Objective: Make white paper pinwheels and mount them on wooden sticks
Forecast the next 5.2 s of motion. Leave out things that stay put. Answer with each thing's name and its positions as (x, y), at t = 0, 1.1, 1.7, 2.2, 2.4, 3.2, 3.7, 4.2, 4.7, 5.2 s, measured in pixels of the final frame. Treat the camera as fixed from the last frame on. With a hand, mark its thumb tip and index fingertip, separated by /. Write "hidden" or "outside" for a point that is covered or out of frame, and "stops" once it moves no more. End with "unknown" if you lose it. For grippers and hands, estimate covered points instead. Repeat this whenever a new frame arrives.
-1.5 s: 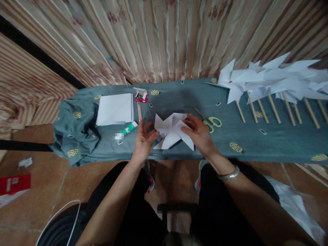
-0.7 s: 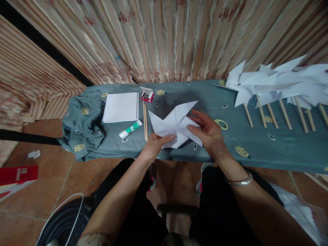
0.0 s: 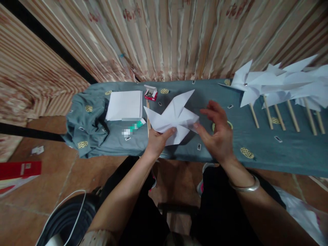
white paper pinwheel: (175, 121) (181, 122) (182, 123) (183, 123) (183, 122) (184, 123) (184, 123) (184, 122) (186, 125) (191, 130)
left hand: (177, 128)/(174, 123) (181, 128)/(177, 123) (183, 130)/(178, 125) (184, 129)/(179, 123) (184, 128)/(178, 123) (186, 128)/(179, 121) (185, 128)/(180, 121) (185, 127)/(180, 123) (186, 129)/(181, 124) (191, 134)/(187, 129)
right hand: (192, 125)/(197, 112) (188, 132)/(187, 133) (190, 129)/(190, 132) (190, 129)/(189, 132) (189, 129)/(188, 132) (190, 132)/(191, 134) (191, 130)/(192, 133) (190, 130)/(191, 133) (205, 121)/(206, 124) (196, 132)/(195, 130)

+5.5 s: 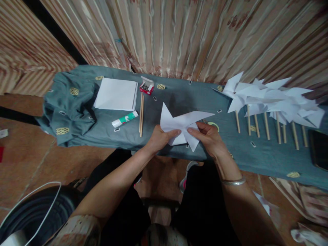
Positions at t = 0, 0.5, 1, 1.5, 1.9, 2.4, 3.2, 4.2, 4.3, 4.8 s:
white paper pinwheel: (182, 128) (183, 129) (182, 129) (181, 129) (180, 130) (180, 127) (179, 120) stops
left hand: (182, 131)/(179, 127) (183, 132)/(180, 127) (181, 132)/(180, 130) (181, 131)/(180, 129) (180, 133)/(180, 129) (180, 130)/(178, 127) (179, 125)/(177, 121) (180, 126)/(177, 121) (180, 126)/(177, 120) (178, 126)/(174, 120)
right hand: (187, 130)/(185, 128) (184, 132)/(184, 130) (182, 131)/(182, 132) (180, 131)/(182, 131) (179, 132)/(181, 131) (180, 130)/(181, 128) (184, 130)/(184, 134) (185, 127)/(185, 130) (185, 127)/(184, 131) (195, 124)/(198, 118)

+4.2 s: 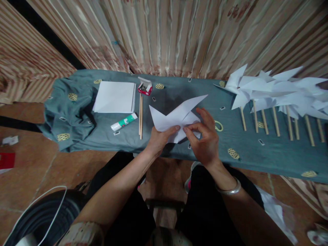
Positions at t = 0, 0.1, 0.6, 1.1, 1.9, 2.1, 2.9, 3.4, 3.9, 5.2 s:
white paper pinwheel: (179, 122) (179, 123) (178, 123) (170, 114) (179, 123) (181, 126) (170, 115) (146, 100) (91, 91) (86, 94)
left hand: (180, 127)/(177, 121) (180, 126)/(177, 120) (178, 127)/(174, 120) (172, 119)/(168, 113) (178, 127)/(176, 126) (180, 130)/(178, 128) (171, 119)/(168, 118) (146, 106)/(144, 103) (97, 97)/(90, 89) (91, 98)/(83, 91)
right hand: (186, 128)/(186, 131) (185, 128)/(185, 132) (196, 124)/(199, 117) (201, 122)/(206, 111) (183, 138)/(182, 137) (184, 141)/(184, 143) (205, 123)/(203, 124) (175, 106)/(172, 108) (142, 92)/(142, 96) (145, 89)/(145, 92)

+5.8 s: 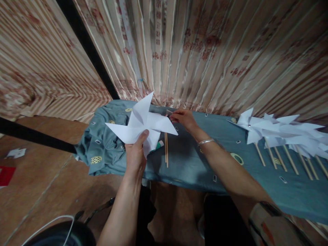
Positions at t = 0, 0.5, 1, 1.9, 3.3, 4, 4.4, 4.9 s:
white paper pinwheel: (144, 126) (174, 130) (189, 130) (193, 134) (211, 147) stops
left hand: (149, 131)/(141, 122) (179, 134)/(172, 128) (195, 133)/(189, 131) (195, 138)/(190, 136) (212, 151)/(209, 150) (212, 152)/(209, 150) (213, 152)/(208, 151) (214, 154)/(210, 150)
right hand: (171, 115)/(170, 118) (206, 152)/(204, 152) (205, 156)/(200, 157) (211, 157)/(208, 155) (217, 153)/(216, 154) stops

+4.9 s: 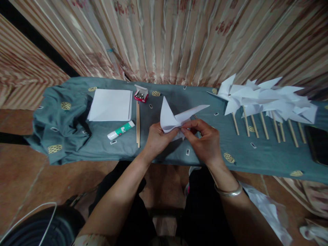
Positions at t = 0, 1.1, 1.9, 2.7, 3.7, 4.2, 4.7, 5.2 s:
white paper pinwheel: (178, 123) (178, 127) (180, 129) stops
right hand: (183, 129)/(183, 130) (184, 131)/(190, 121) (181, 133)/(192, 111) (182, 135)/(182, 130) (183, 134)/(183, 133) (182, 134)/(183, 136) (182, 134)/(183, 136) (181, 133)/(184, 139)

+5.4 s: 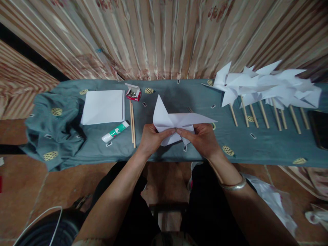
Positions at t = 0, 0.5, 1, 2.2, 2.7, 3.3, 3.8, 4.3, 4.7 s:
white paper pinwheel: (175, 127) (175, 127) (175, 127) (172, 128) (179, 123) (181, 122) (179, 126) (177, 142) (180, 146)
wooden stick: (133, 125) (133, 125) (133, 125) (133, 125) (133, 125) (135, 127) (152, 128) (162, 141) (168, 141)
left hand: (177, 130)/(173, 126) (176, 130)/(172, 126) (176, 130)/(173, 125) (177, 132)/(173, 126) (139, 110)/(143, 111) (136, 116)/(136, 112) (156, 117)/(155, 116) (176, 137)/(170, 134) (177, 142)/(174, 140)
right hand: (175, 131)/(179, 137) (174, 130)/(176, 132) (174, 130)/(176, 131) (176, 130)/(173, 128) (179, 126)/(179, 121) (183, 125)/(181, 121) (183, 129)/(179, 127) (193, 144)/(185, 143) (192, 146)/(185, 140)

